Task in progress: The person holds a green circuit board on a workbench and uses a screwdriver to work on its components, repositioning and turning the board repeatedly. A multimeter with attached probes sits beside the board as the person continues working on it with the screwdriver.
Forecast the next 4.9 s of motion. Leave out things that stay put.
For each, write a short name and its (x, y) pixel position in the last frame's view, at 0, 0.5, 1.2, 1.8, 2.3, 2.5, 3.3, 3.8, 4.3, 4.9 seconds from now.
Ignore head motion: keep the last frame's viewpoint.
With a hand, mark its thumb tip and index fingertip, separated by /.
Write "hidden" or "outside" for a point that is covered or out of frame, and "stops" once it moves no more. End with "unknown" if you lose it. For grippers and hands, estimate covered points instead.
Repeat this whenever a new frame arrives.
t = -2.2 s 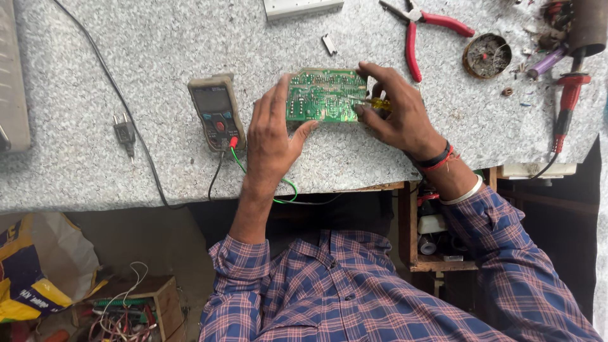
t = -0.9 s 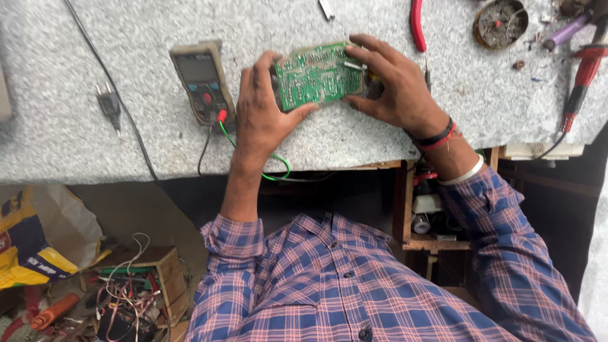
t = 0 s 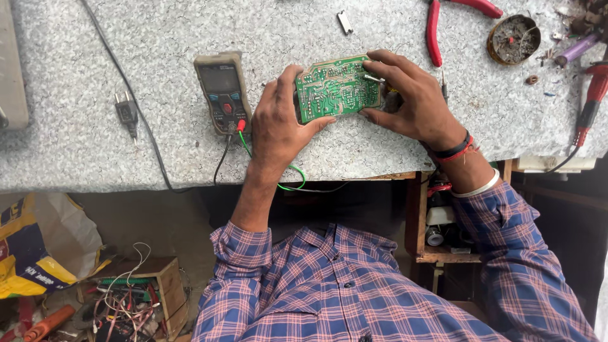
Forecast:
green circuit board: (338, 88) (340, 89) (354, 108) (347, 112) (336, 108) (336, 108) (335, 106) (336, 93) stops
yellow-handled screwdriver: (389, 87) (390, 91) (385, 100) (380, 107) (363, 115) (362, 116) (368, 99) (373, 98) (362, 103) (399, 97)
left hand: (335, 123)/(299, 66) (335, 127)/(296, 62) (346, 142)/(321, 87) (344, 140)/(321, 90) (336, 139)/(313, 88) (333, 141)/(309, 84) (328, 127)/(306, 85) (315, 102)/(301, 71) (321, 102)/(303, 74) (313, 98)/(294, 99)
right hand: (364, 113)/(365, 63) (364, 117)/(369, 59) (360, 109)/(374, 66) (357, 113)/(362, 86) (357, 114)/(359, 95) (353, 116)/(357, 99) (361, 106)/(357, 65) (361, 107)/(365, 77) (399, 92)/(380, 66) (386, 75)/(399, 51)

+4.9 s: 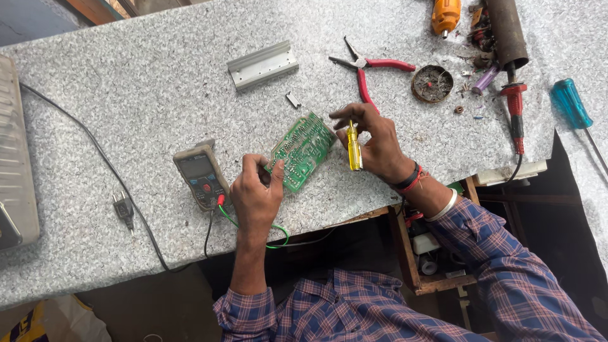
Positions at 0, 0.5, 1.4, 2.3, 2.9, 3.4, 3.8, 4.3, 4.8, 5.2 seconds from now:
yellow-handled screwdriver: (353, 146) (369, 144) (357, 140) (357, 142) (355, 142) (372, 148) (351, 163) (350, 169) (347, 176) (348, 177)
left hand: (282, 162)/(267, 167) (281, 162)/(268, 180) (268, 159)/(263, 170) (287, 164)/(265, 166) (309, 178)/(263, 146) (310, 180)/(266, 149) (309, 183)/(269, 143) (306, 178)/(265, 148) stops
right hand: (338, 132)/(342, 112) (345, 136)/(340, 128) (335, 133)/(329, 123) (338, 138)/(329, 125) (335, 136)/(328, 123) (339, 139)/(333, 138) (332, 169)/(325, 162) (335, 175)/(320, 164) (329, 178)/(316, 165) (330, 181)/(318, 167)

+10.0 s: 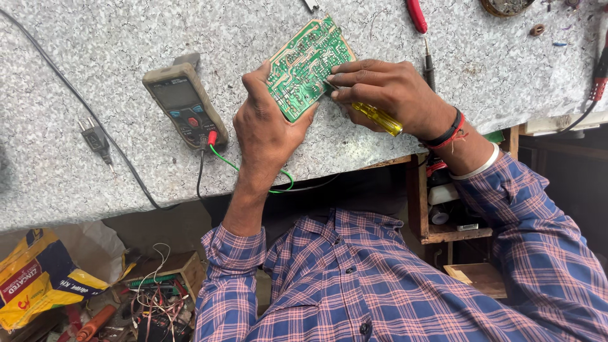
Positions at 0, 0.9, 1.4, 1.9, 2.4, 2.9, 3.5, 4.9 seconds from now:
yellow-handled screwdriver: (369, 111) (382, 103) (384, 102) (398, 97) (386, 90) (390, 91) (387, 94) (385, 93)
right hand: (349, 115)/(337, 96) (357, 114)/(345, 97) (356, 111)/(340, 96) (359, 99)/(352, 88) (357, 99)/(352, 88) (359, 100)/(349, 90) (357, 103)/(350, 94) (356, 105)/(347, 96)

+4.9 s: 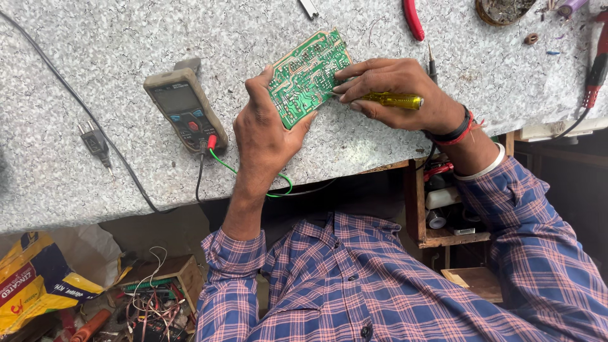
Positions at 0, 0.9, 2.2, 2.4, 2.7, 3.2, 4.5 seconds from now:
yellow-handled screwdriver: (384, 99) (388, 94) (382, 99) (378, 102) (380, 102) (379, 106) (399, 106)
right hand: (355, 110)/(346, 102) (358, 104)/(348, 98) (350, 109)/(344, 100) (352, 110)/(343, 101) (352, 109)/(344, 101) (351, 112)/(346, 104) (375, 104)/(345, 84)

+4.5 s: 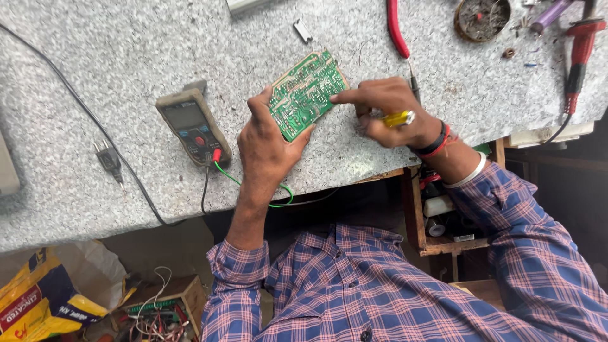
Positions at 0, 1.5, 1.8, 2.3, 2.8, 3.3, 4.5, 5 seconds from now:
yellow-handled screwdriver: (391, 120) (362, 131) (364, 133) (363, 131) (365, 126) (362, 123) (347, 124) (346, 124)
right hand: (369, 118)/(340, 100) (346, 123)/(322, 103) (348, 124)/(323, 111) (346, 123)/(328, 109) (353, 119)/(336, 106) (349, 120)/(333, 103) (335, 119)/(329, 106) (334, 118)/(328, 107)

